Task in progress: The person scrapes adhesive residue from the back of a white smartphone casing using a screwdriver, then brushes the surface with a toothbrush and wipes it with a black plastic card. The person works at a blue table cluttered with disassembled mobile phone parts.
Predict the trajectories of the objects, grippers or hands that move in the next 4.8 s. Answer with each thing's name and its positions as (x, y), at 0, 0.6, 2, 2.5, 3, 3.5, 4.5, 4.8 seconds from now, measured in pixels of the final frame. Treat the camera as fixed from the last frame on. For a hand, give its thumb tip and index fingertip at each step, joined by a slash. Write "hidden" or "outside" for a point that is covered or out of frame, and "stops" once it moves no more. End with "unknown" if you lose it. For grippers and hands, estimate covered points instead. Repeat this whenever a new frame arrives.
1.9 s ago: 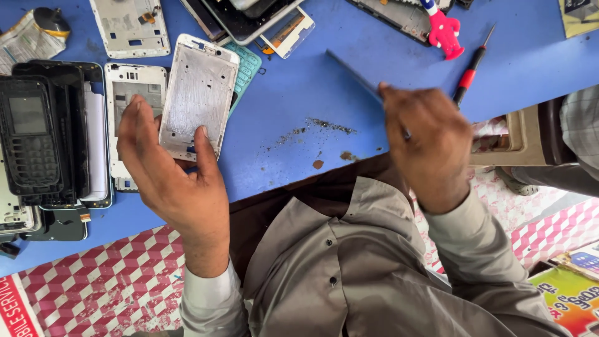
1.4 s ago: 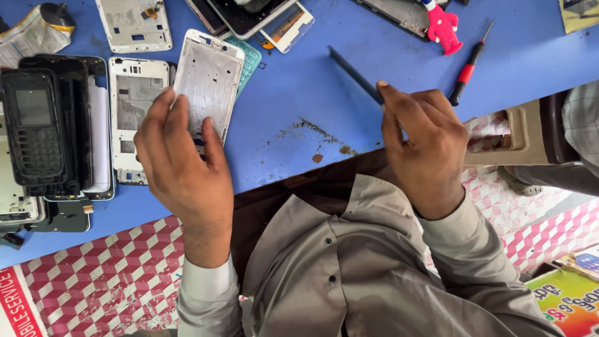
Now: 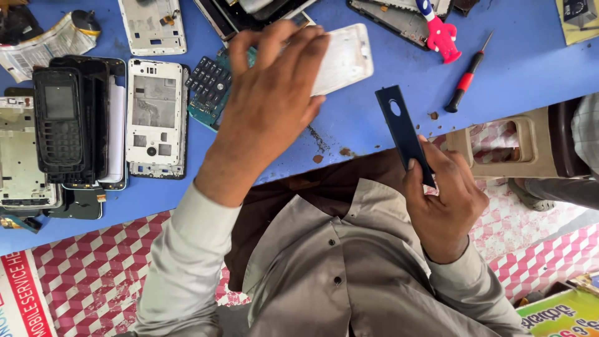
white smartphone casing with silver plate: (323, 66) (339, 53) stops
dark plastic card (phone back cover): (406, 137) (394, 109) (311, 147) (259, 165) (244, 159) (249, 157) (301, 116) (300, 118)
left hand: (322, 102)/(323, 37) (291, 95)/(268, 49) (278, 197)/(230, 164) (241, 206)/(188, 183) (206, 173)/(216, 155) (211, 163)/(219, 140) (257, 132)/(265, 112) (258, 125)/(262, 112)
right hand: (416, 158)/(423, 137) (413, 126)/(413, 109) (340, 167)/(333, 153) (295, 152)/(285, 151) (286, 147)/(268, 147) (285, 153)/(269, 147) (338, 113)/(334, 106) (339, 126)/(333, 116)

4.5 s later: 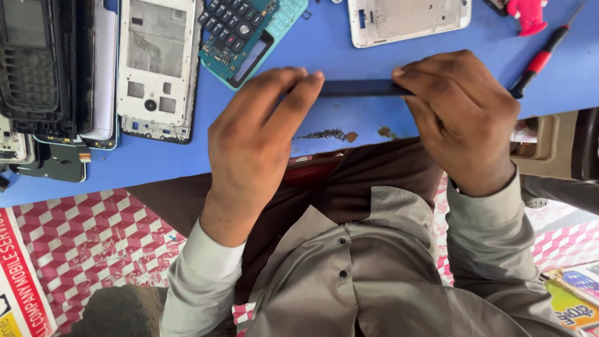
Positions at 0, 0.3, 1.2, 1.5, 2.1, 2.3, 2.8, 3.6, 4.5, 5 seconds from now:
dark plastic card (phone back cover): (358, 88) (353, 90) (334, 125) (352, 99) (290, 88) (311, 106) (310, 140) (298, 153) (306, 145) (275, 182)
left hand: (296, 100)/(314, 75) (295, 91)/(306, 74) (276, 116)/(293, 96) (297, 98)/(309, 85) (225, 111)/(229, 98) (248, 120)/(252, 105) (258, 143)/(261, 129) (242, 146)/(251, 134) (252, 141)/(257, 127) (223, 185)/(228, 166)
right hand: (402, 90)/(404, 80) (398, 108)/(399, 94) (376, 136)/(382, 125) (396, 104)/(401, 91) (336, 185)/(359, 106) (355, 178)/(363, 121) (359, 139)/(358, 133) (347, 159)/(346, 152) (356, 154)/(354, 144) (320, 186)/(320, 177)

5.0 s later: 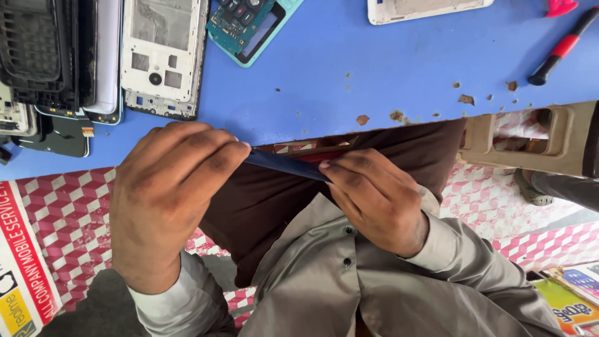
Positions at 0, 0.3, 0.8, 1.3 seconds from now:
dark plastic card (phone back cover): (285, 165) (335, 105) (310, 126) (300, 164)
left hand: (232, 164)/(238, 144) (248, 140)/(215, 101) (233, 150)/(209, 123) (253, 178)/(232, 154)
right hand: (331, 172)/(332, 162) (395, 132)/(395, 126) (381, 132)/(367, 119) (364, 166)/(358, 157)

